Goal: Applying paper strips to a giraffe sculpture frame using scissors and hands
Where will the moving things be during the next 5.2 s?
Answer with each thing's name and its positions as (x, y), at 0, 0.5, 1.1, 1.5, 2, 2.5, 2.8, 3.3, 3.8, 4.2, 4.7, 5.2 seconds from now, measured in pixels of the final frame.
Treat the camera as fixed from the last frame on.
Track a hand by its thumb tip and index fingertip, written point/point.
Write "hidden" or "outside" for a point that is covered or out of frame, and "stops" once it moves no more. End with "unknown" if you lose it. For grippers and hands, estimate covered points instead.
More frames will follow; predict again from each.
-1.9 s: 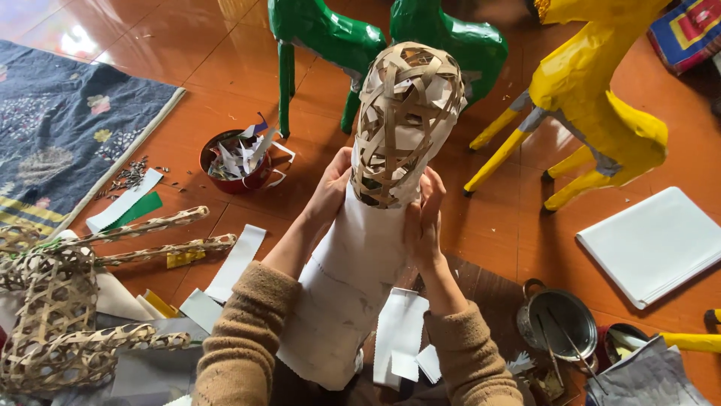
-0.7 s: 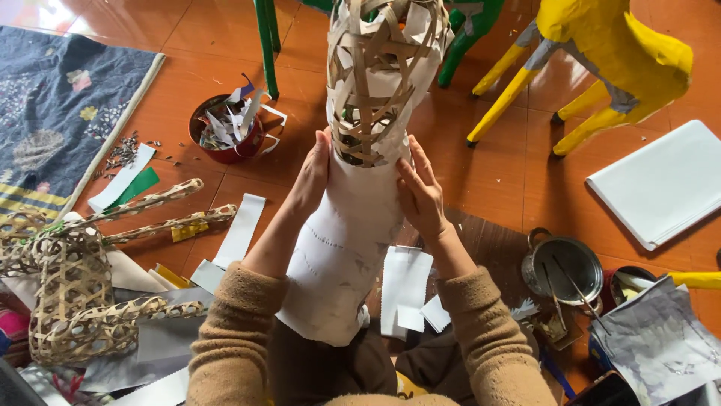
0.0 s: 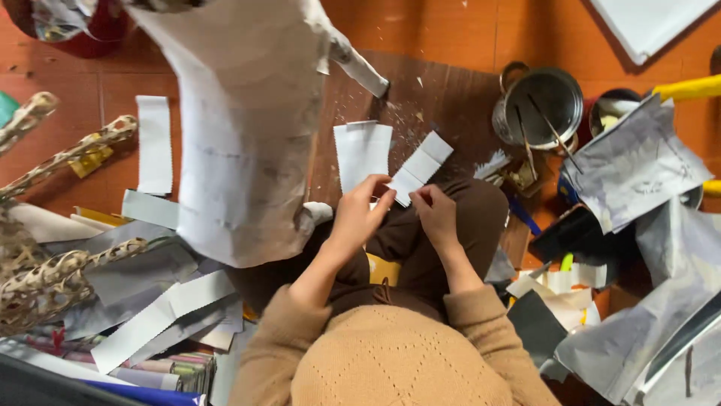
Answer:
thin wooden glue stick: (525, 141) (530, 123) (498, 126) (444, 144) (363, 160) (375, 224) (380, 224) (367, 158) (371, 159) (517, 123) (523, 139) (523, 139)
white paper strip: (367, 160) (367, 159) (359, 164) (360, 164) (364, 169) (368, 167) (367, 165) (363, 167) (364, 166) (365, 161) (384, 167) (395, 154)
left hand: (395, 193)/(390, 179) (372, 191)/(352, 190) (355, 185)/(350, 177) (363, 175)/(356, 175) (364, 180)/(358, 182) (360, 184)/(357, 188) (359, 186)/(360, 188) (361, 183)/(358, 186) (361, 184)/(356, 185) (359, 183)/(359, 186) (370, 168)/(376, 173) (365, 164)/(384, 177)
right hand: (411, 193)/(414, 196) (523, 153)/(528, 135) (487, 147)/(478, 139) (454, 174)/(447, 169) (390, 188)/(377, 169) (398, 254)/(394, 239) (400, 261)/(397, 242) (383, 193)/(376, 170) (386, 197)/(382, 169) (519, 166)/(516, 152) (409, 185)/(410, 184) (413, 187)/(418, 186)

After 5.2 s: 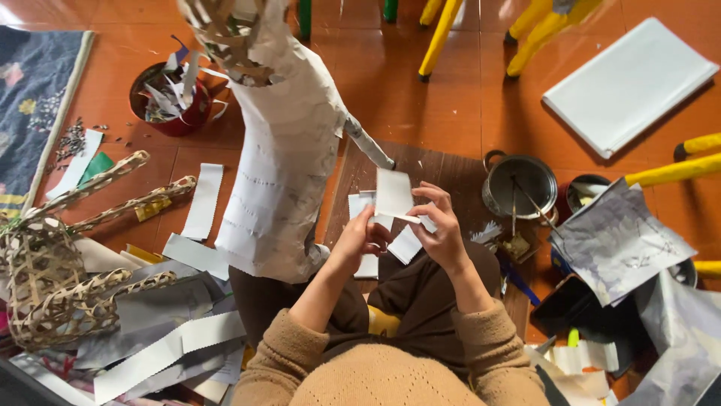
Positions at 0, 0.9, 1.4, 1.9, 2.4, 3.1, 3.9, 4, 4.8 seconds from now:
white paper strip: (395, 200) (269, 94) (260, 64) (265, 71) (263, 70) (248, 78) stops
left hand: (372, 207)/(387, 222) (208, 85)/(209, 75) (197, 13)/(215, 18) (218, 11)/outside (170, 21)/(192, 12) (161, 21)/outside (171, 15)/(228, 1) (168, 18)/(225, 2) (177, 16)/(239, 10)
right hand: (406, 218)/(409, 216) (314, 74)/(312, 80) (290, 33)/(294, 42) (292, 38)/(297, 22) (315, 34)/(298, 15) (280, 16)/(276, 54) (291, 77)/(291, 31) (290, 78)/(288, 31) (283, 62)/(276, 33)

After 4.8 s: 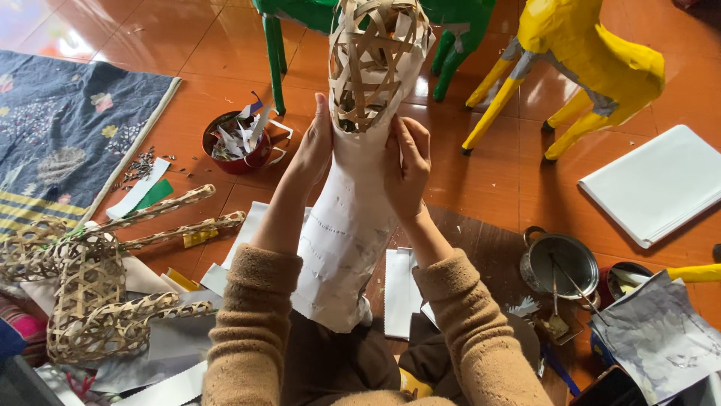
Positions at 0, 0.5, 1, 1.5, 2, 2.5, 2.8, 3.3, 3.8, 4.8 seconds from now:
thin wooden glue stick: (554, 284) (554, 284) (554, 284) (558, 267) (541, 269) (531, 252) (519, 248) (480, 253) (492, 234) (424, 291)
creased white paper strip: (436, 310) (436, 310) (436, 310) (436, 310) (486, 262) (503, 243) (517, 233) (495, 235) (466, 234) (417, 261)
left hand: (320, 94)/(361, 92) (320, 93)/(359, 88) (317, 174)/(309, 150) (437, 311)/(436, 306) (458, 297)/(445, 285) (464, 277)/(459, 275) (472, 272)/(467, 263) (462, 267)/(465, 274) (436, 289)/(430, 282) (407, 296)/(402, 300)
right hand: (392, 136)/(395, 115) (399, 130)/(395, 109) (442, 234)/(436, 222) (553, 297)/(560, 292) (535, 303)/(544, 297) (517, 285)/(507, 282) (484, 279)/(492, 282) (464, 285)/(468, 281) (454, 265)/(463, 270) (447, 317)/(438, 302)

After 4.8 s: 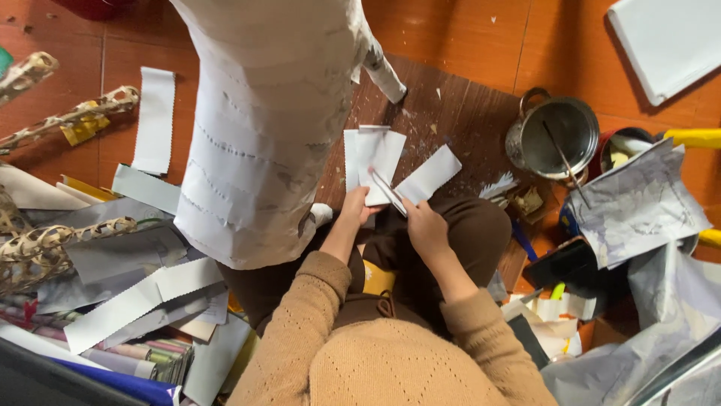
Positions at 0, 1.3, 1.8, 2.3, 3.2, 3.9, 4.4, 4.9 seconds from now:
thin wooden glue stick: (388, 191) (378, 165) (404, 153) (455, 155) (557, 160) stops
creased white paper strip: (376, 167) (371, 169) (373, 169) (372, 164) (373, 166) (398, 149) (474, 153) (378, 175)
left hand: (370, 185)/(365, 186) (369, 190)/(365, 191) (367, 193)/(365, 192) (367, 187)/(368, 186) (364, 178)/(369, 189) (364, 187)/(361, 205) (385, 199)/(361, 179) (336, 195)/(348, 184)
right hand: (413, 216)/(404, 200) (393, 198)/(388, 179) (424, 189)/(417, 170) (476, 251)/(463, 233) (389, 198)/(394, 197) (426, 152)/(430, 150) (496, 158)/(494, 158) (387, 223)/(393, 200)

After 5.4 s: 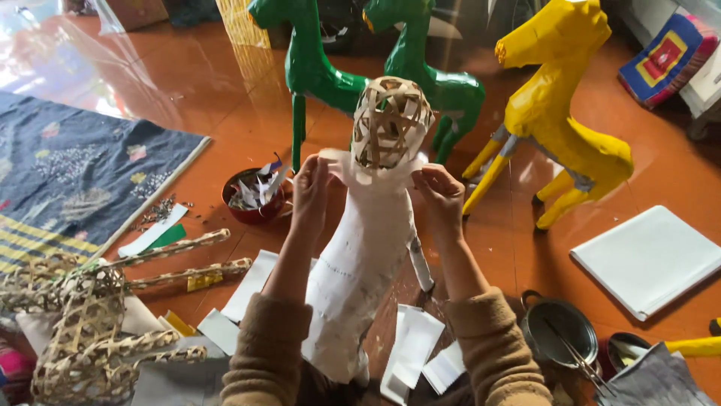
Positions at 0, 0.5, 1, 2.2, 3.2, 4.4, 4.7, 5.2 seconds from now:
left hand: (323, 159)/(333, 160) (344, 146)/(355, 148) (348, 144)/(356, 148) (358, 144)/(359, 150) (331, 168)/(343, 155) (423, 346)/(419, 337) (405, 365)/(394, 356) (405, 364)/(396, 358)
right hand: (414, 176)/(418, 175) (413, 165)/(416, 163) (409, 164)/(415, 157) (407, 164)/(405, 165) (425, 187)/(424, 163) (430, 371)/(428, 364) (564, 363)/(559, 353) (579, 369)/(577, 370)

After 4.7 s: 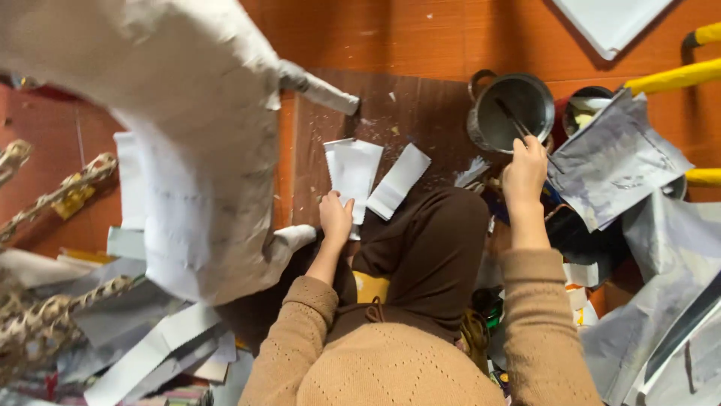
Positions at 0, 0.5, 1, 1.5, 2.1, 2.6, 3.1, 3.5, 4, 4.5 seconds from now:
thin wooden glue stick: (515, 124) (517, 125) (475, 131) (349, 174) (360, 229) (382, 219) (350, 168) (472, 123) (512, 149) (512, 149)
white paper strip: (346, 178) (348, 176) (339, 178) (335, 183) (337, 177) (334, 178) (338, 178) (339, 176) (341, 179) (380, 147)
left hand: (351, 201)/(338, 196) (352, 200)/(342, 195) (339, 188)/(332, 184) (347, 196)/(341, 189) (345, 192)/(345, 193) (341, 192)/(341, 192) (343, 193)/(343, 193) (346, 189)/(353, 190) (342, 182)/(353, 183) (365, 178)/(337, 155)
right hand: (516, 154)/(511, 144) (531, 154)/(530, 155) (471, 172)/(470, 162) (383, 200)/(367, 185) (386, 260)/(380, 245) (399, 257)/(395, 234) (366, 205)/(357, 182) (469, 170)/(468, 152) (364, 193)/(366, 193) (417, 152)/(413, 153)

